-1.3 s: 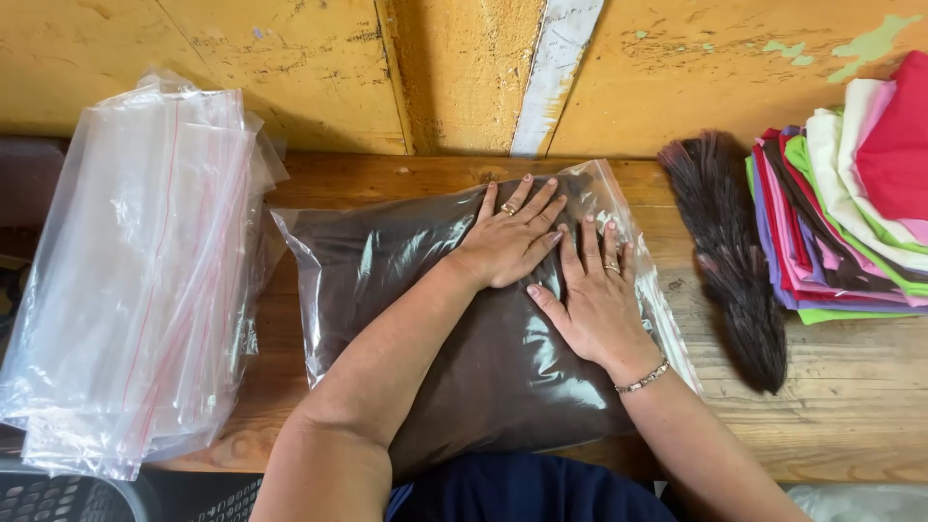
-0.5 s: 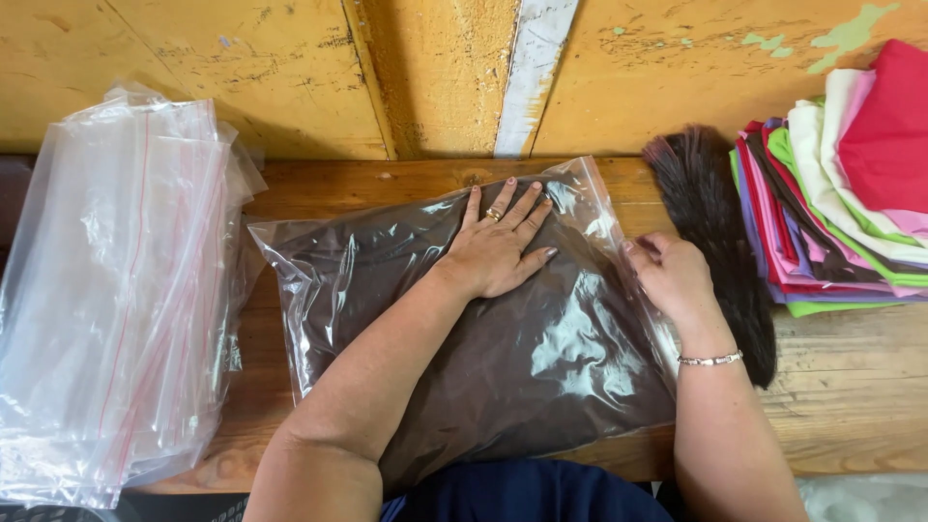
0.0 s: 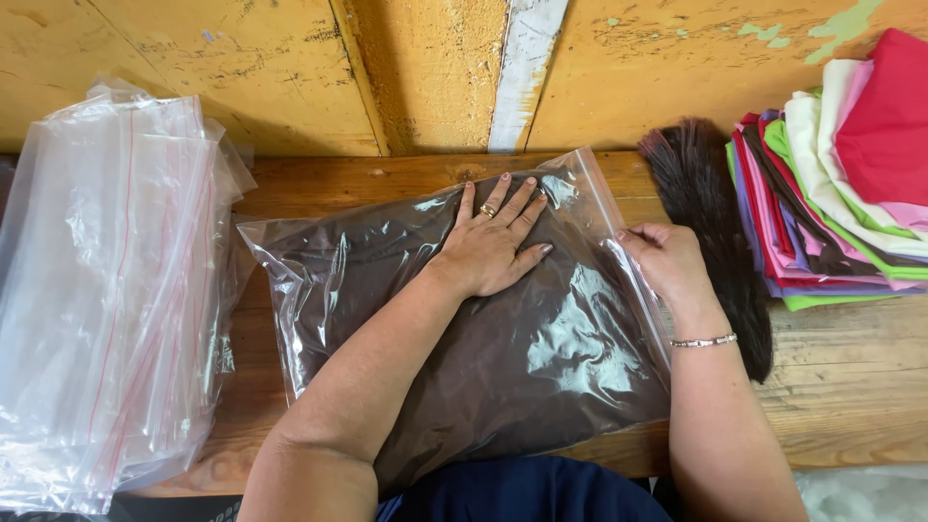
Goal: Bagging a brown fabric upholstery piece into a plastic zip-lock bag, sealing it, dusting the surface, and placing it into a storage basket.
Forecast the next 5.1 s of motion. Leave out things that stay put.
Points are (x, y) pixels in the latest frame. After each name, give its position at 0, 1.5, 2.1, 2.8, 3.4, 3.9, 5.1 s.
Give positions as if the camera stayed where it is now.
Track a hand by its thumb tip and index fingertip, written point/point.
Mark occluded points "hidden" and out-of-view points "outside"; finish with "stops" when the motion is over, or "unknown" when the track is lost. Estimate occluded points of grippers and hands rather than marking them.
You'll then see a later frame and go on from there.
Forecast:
right hand: (616, 233)/(615, 235) (614, 231)/(611, 238) (609, 234)/(612, 233) (607, 226)/(611, 229) (609, 217)/(609, 226) (604, 215)/(608, 219) (595, 203)/(599, 204)

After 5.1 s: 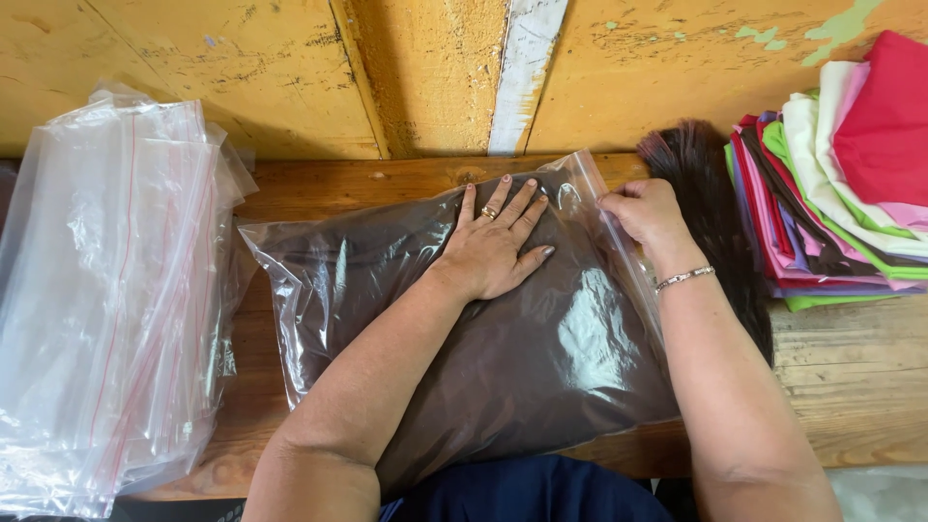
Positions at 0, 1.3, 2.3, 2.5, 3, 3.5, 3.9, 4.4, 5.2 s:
right hand: (596, 205)/(600, 206) (603, 218)/(605, 218) (623, 257)/(622, 257) (624, 258)/(623, 258) (629, 266)/(630, 271) (634, 278)/(635, 279) (644, 291)/(642, 293) (646, 300)/(641, 304) (656, 311)/(654, 315)

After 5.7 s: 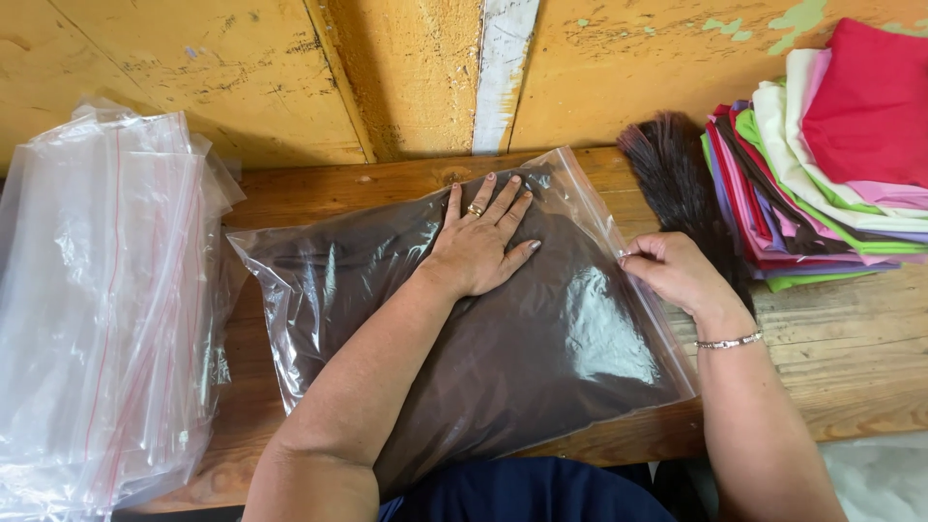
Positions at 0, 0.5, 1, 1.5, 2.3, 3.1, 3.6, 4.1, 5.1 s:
right hand: (623, 265)/(622, 268) (609, 242)/(607, 246) (601, 229)/(605, 239) (610, 241)/(613, 252) (626, 270)/(626, 276) (597, 230)/(599, 229) (593, 224)/(591, 222) (583, 202)/(583, 204) (573, 188)/(574, 189)

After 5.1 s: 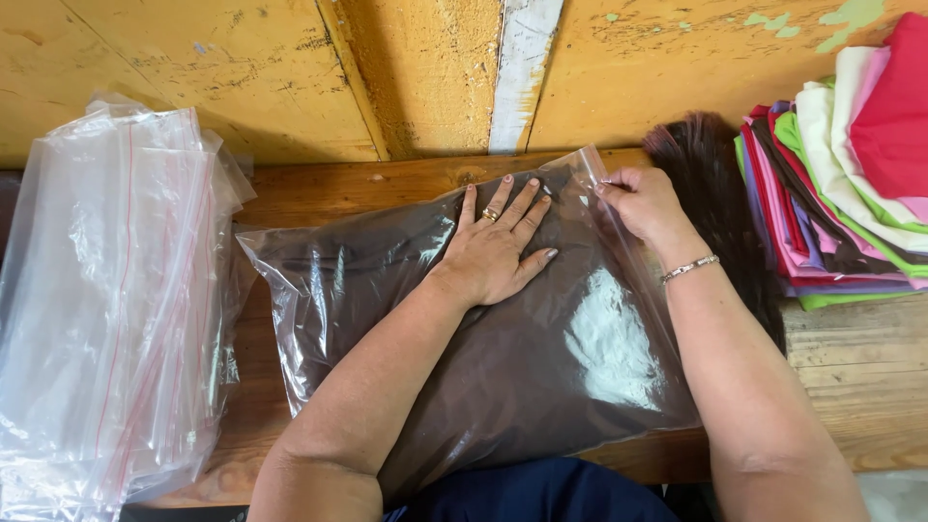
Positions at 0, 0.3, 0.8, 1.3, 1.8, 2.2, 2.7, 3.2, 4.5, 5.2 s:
right hand: (593, 191)/(594, 192) (586, 176)/(589, 183) (583, 167)/(586, 179) (583, 200)/(577, 191) (594, 229)/(597, 231) (619, 271)/(629, 277) (664, 337)/(708, 370) (678, 357)/(699, 347) (545, 353)/(571, 295) (624, 254)/(639, 242)

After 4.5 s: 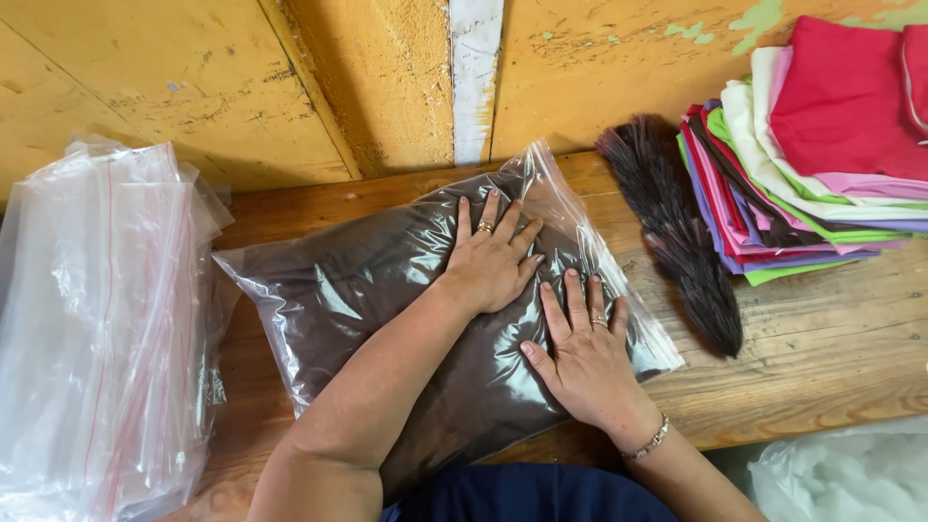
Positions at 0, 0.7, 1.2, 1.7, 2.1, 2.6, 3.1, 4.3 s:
right hand: (522, 346)/(542, 289) (591, 250)/(605, 237) (588, 245)/(599, 233) (592, 251)/(594, 249) (596, 253)/(596, 252) (594, 240)/(595, 242) (582, 233)/(584, 233) (587, 233)/(588, 232)

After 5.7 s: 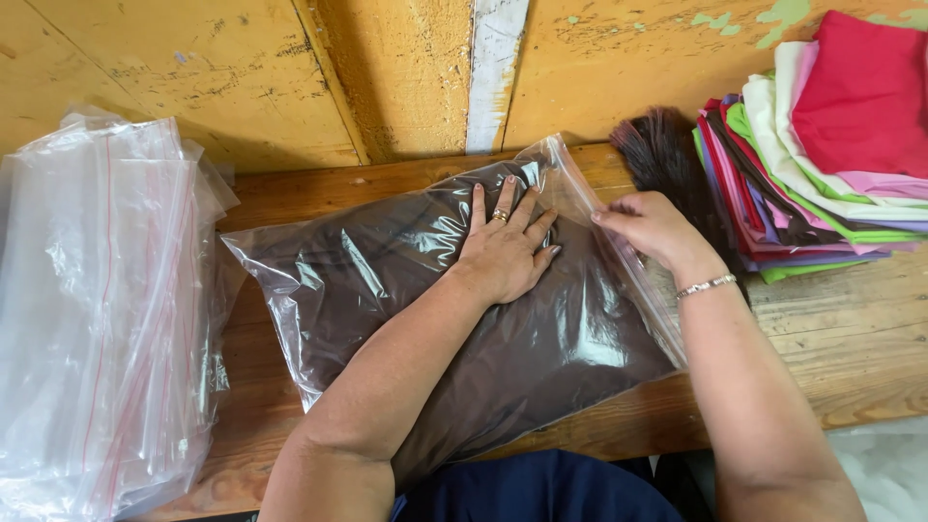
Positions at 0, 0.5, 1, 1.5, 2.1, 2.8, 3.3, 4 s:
zip-lock bag with brown fabric: (458, 306) (461, 307) (463, 304) (462, 304) (482, 319) (482, 323) (549, 326) (547, 321)
dark feather duster: (692, 220) (692, 220) (692, 220) (692, 220) (691, 235) (613, 248) (591, 235) (458, 330)
left hand: (558, 248)/(552, 212) (559, 247)/(553, 210) (559, 247)/(554, 212) (559, 248)/(554, 211) (594, 229)/(585, 199) (563, 264)/(538, 227) (575, 376)/(546, 301) (559, 393)/(542, 317)
right hand: (596, 219)/(603, 218) (579, 200)/(582, 198) (572, 185)/(574, 186) (576, 172)/(580, 177) (684, 267)/(699, 270) (612, 275)/(630, 278) (619, 308)/(629, 306) (529, 361)/(513, 344)

